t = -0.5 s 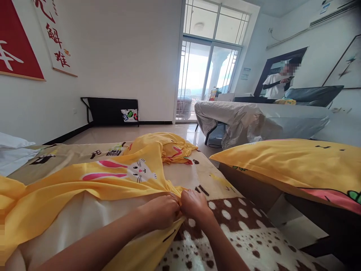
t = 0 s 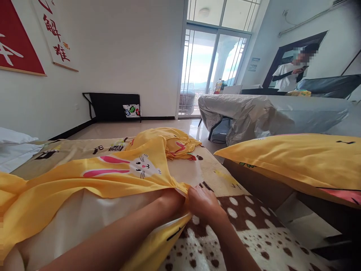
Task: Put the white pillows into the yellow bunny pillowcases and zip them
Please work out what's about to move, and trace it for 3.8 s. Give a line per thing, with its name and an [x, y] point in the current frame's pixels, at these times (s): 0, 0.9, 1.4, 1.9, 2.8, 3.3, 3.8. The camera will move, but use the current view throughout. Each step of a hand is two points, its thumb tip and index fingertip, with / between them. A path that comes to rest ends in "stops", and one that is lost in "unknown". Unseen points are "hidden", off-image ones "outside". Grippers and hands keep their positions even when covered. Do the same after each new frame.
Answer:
yellow bunny pillowcase: [110, 181] [113, 183] [115, 185] [116, 186] [122, 180] stops

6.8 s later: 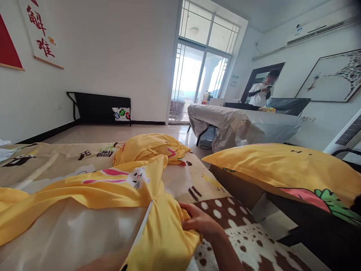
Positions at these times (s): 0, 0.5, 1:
yellow bunny pillowcase: [110, 197] [86, 229] [17, 144]
right hand: [181, 227]/[172, 207] [179, 192]/[176, 191] [244, 50]/[243, 42]

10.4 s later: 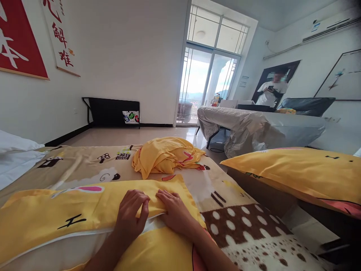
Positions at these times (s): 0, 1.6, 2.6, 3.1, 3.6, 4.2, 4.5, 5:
yellow bunny pillowcase: [102, 218] [104, 205] [109, 201] [108, 200] [106, 200] [104, 200] [108, 199] [104, 202]
white pillow: [65, 252] [72, 247] [79, 247] [82, 246] [90, 242] [81, 252] [84, 249] [79, 253]
left hand: [145, 203]/[150, 206] [176, 217]/[183, 209] unknown
right hand: [162, 214]/[154, 196] [185, 193]/[177, 187] [183, 190]/[174, 186] [181, 190]/[176, 182] [177, 192]/[172, 183] [185, 191]/[176, 185] [184, 191]/[177, 184] [187, 192]/[180, 189]

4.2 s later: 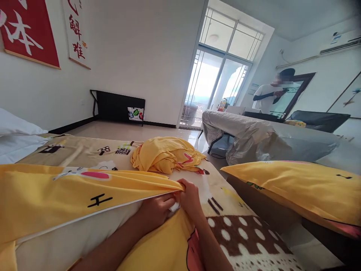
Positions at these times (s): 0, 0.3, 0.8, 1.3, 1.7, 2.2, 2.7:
left hand: [168, 207]/[180, 202] [173, 212]/[180, 211] [176, 209]/[184, 206] [177, 213]/[184, 203] [177, 213]/[180, 207] [175, 211]/[178, 205] [170, 200]/[178, 190]

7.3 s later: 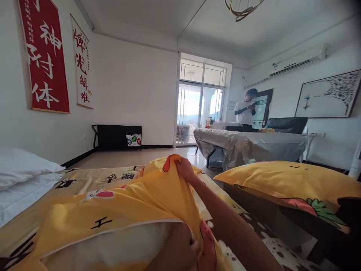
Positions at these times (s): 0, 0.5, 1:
yellow bunny pillowcase: [124, 209] [129, 210] [147, 212]
white pillow: [110, 250] [100, 263] hidden
right hand: [177, 161]/[175, 163] [186, 157]/[181, 154] [197, 145]/[192, 146]

